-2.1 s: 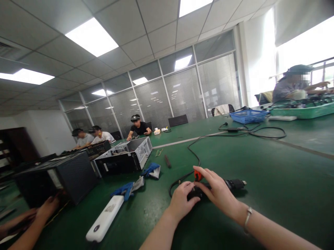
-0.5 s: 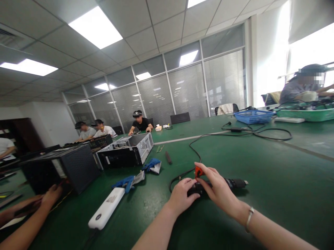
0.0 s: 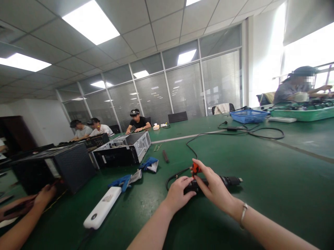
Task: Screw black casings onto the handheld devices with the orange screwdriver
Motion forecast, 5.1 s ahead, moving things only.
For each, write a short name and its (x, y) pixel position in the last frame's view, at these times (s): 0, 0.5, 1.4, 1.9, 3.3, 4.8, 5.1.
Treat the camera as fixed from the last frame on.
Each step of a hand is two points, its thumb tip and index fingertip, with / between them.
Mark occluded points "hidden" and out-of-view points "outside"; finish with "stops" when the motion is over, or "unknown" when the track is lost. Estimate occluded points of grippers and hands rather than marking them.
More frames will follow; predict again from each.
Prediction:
orange-handled screwdriver: (195, 170) (195, 174) (195, 175) (195, 173) (201, 166) (193, 164) (193, 163)
right hand: (199, 177)/(193, 161) (197, 179)/(191, 165) (197, 180)/(191, 168) (198, 179)/(192, 166) (201, 171)/(202, 155) (193, 168)/(190, 152) (195, 167)/(191, 152)

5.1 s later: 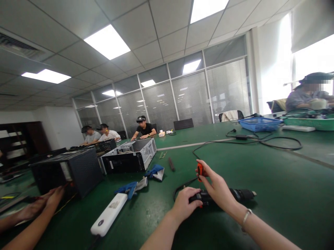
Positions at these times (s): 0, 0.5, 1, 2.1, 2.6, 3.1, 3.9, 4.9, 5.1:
orange-handled screwdriver: (200, 172) (199, 173) (199, 174) (197, 175) (202, 171) (192, 182) (184, 184) stops
left hand: (203, 205)/(203, 192) (203, 206)/(203, 192) (204, 205)/(204, 192) (203, 205)/(200, 188) (201, 210)/(197, 191) (201, 210)/(194, 203) (196, 206)/(195, 201) (194, 204)/(194, 202) unknown
right hand: (202, 176)/(198, 161) (201, 179)/(197, 162) (200, 180)/(196, 164) (201, 180)/(194, 164) (203, 178)/(201, 162) (195, 188)/(189, 174) (188, 187)/(179, 175) (188, 190)/(178, 175) (186, 190)/(178, 177)

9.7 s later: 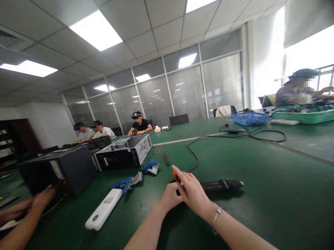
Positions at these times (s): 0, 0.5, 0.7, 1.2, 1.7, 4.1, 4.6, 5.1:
orange-handled screwdriver: (176, 177) (175, 180) (178, 177) (182, 171) (213, 176) (224, 219) stops
black corded handheld device: (208, 187) (208, 187) (208, 187) (209, 187) (201, 190) hidden hidden (299, 163)
left hand: (185, 195)/(186, 194) (185, 194)/(187, 192) (186, 196)/(187, 194) (190, 198)/(190, 191) (192, 201)/(189, 183) (189, 199)/(190, 193) (189, 197)/(190, 192) (188, 194)/(190, 190)
right hand: (180, 182)/(172, 167) (179, 184)/(170, 171) (181, 180)/(173, 167) (185, 177)/(183, 162) (214, 181)/(210, 172) unknown

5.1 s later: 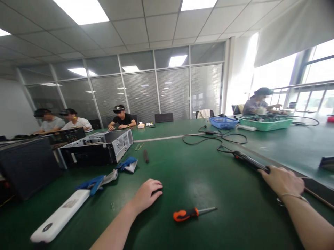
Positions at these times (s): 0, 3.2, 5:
black corded handheld device: (254, 163) (263, 172) (263, 172)
left hand: (162, 193)/(165, 189) (162, 194)/(165, 189) (167, 202)/(168, 189)

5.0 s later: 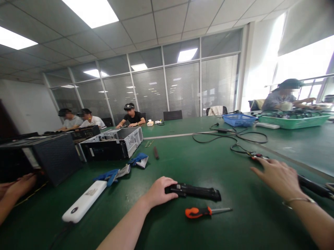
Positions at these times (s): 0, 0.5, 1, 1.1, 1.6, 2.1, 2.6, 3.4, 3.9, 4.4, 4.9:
black corded handheld device: (292, 176) (260, 169) (237, 164) (231, 164) (201, 173) (192, 178) (189, 184) (184, 180) (185, 180) (184, 180) (184, 177)
black plastic casing: (194, 191) (195, 193) (194, 192) (194, 192) (194, 192) (193, 192) (187, 179) (183, 175) (182, 175) stops
left hand: (179, 198)/(179, 185) (179, 200)/(179, 186) (179, 199)/(179, 185) (179, 199)/(179, 185) (179, 199)/(179, 185) (177, 201)/(178, 187) (174, 186)/(174, 174) (173, 183)/(174, 171) (169, 180)/(170, 169) (169, 181)/(171, 170) (169, 176)/(171, 166)

